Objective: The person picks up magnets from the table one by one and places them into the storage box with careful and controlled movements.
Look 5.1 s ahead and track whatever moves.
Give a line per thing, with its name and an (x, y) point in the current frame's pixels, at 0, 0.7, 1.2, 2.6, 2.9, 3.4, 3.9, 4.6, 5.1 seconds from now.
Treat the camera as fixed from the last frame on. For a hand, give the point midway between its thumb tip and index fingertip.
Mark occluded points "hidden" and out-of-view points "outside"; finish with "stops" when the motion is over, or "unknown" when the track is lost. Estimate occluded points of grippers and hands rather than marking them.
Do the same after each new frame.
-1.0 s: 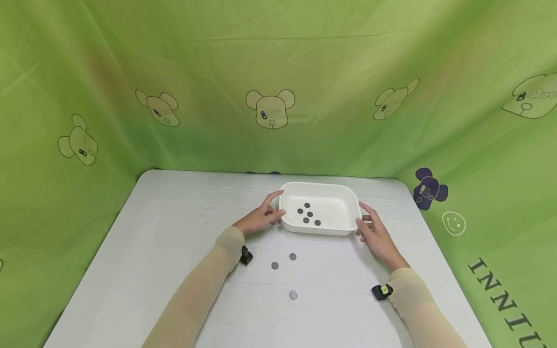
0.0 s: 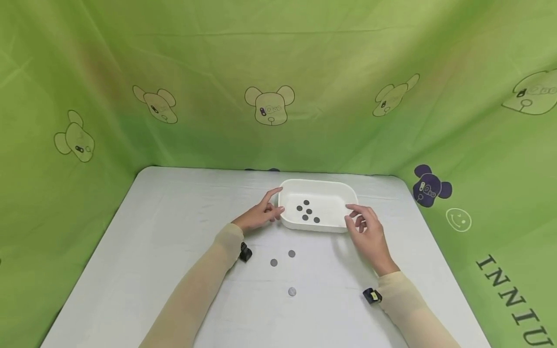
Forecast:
small round dark magnet: (292, 253) (292, 253) (292, 253) (294, 256) (293, 257) (291, 258) (292, 254) (301, 230) (308, 214)
right hand: (361, 212) (318, 245) (309, 253) (309, 257) (308, 258) (306, 259) (306, 256) (316, 232) (324, 215)

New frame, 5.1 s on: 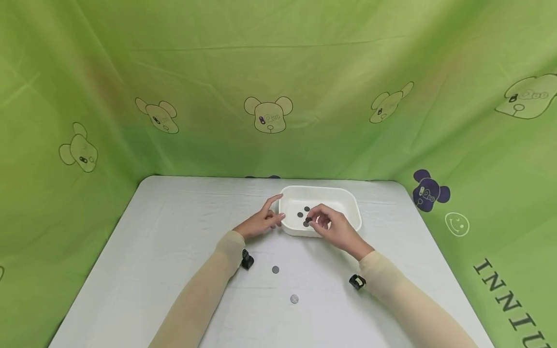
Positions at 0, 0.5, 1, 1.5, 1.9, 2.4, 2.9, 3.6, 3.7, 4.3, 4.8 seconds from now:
small round dark magnet: (308, 219) (315, 209) stops
right hand: (324, 221) (330, 211) (331, 209) (332, 212) (331, 211) (331, 210) (331, 208) (331, 209) (330, 212) (320, 235) (310, 264)

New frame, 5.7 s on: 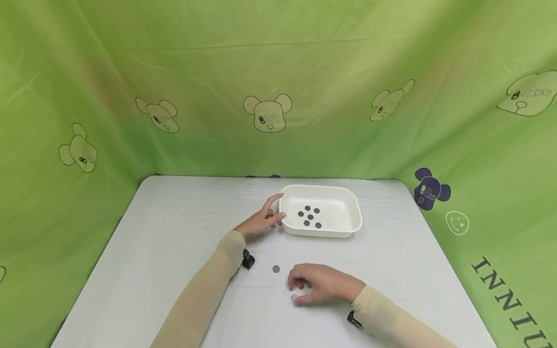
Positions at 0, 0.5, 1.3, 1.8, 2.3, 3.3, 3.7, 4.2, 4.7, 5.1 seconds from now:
small round dark magnet: (294, 298) (294, 298) (293, 299) (290, 298) (289, 285) (309, 233) (314, 220) (320, 213) stops
right hand: (308, 296) (309, 297) (308, 300) (305, 300) (304, 285) (324, 234) (330, 222) (336, 213) stops

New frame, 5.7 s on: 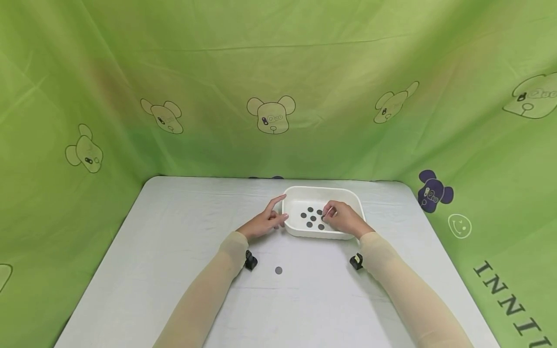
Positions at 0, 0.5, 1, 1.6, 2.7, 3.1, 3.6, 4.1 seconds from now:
right hand: (338, 217) (339, 218) (339, 218) (339, 211) (329, 218) (320, 232) (306, 249) (297, 261)

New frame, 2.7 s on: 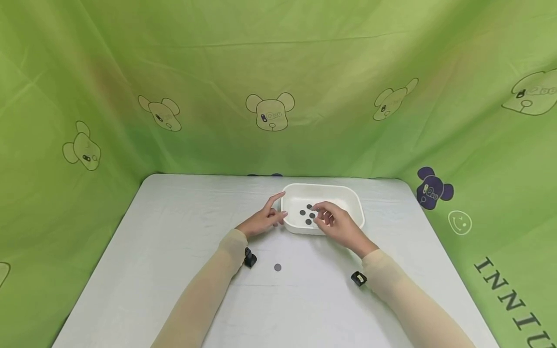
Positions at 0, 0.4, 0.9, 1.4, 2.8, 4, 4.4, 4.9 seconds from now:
right hand: (328, 216) (319, 230) (305, 247) (296, 259) (292, 266) (291, 272) stops

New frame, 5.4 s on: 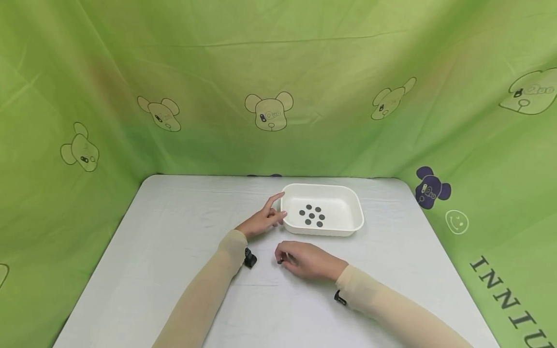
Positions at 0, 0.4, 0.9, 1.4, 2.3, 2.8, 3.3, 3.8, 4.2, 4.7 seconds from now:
small round dark magnet: (279, 261) (287, 248) (297, 234) (306, 221) (322, 207) (326, 207) (326, 209) (327, 209) (327, 211) hidden
right hand: (296, 262) (303, 249) (312, 235) (321, 223) (339, 208) stops

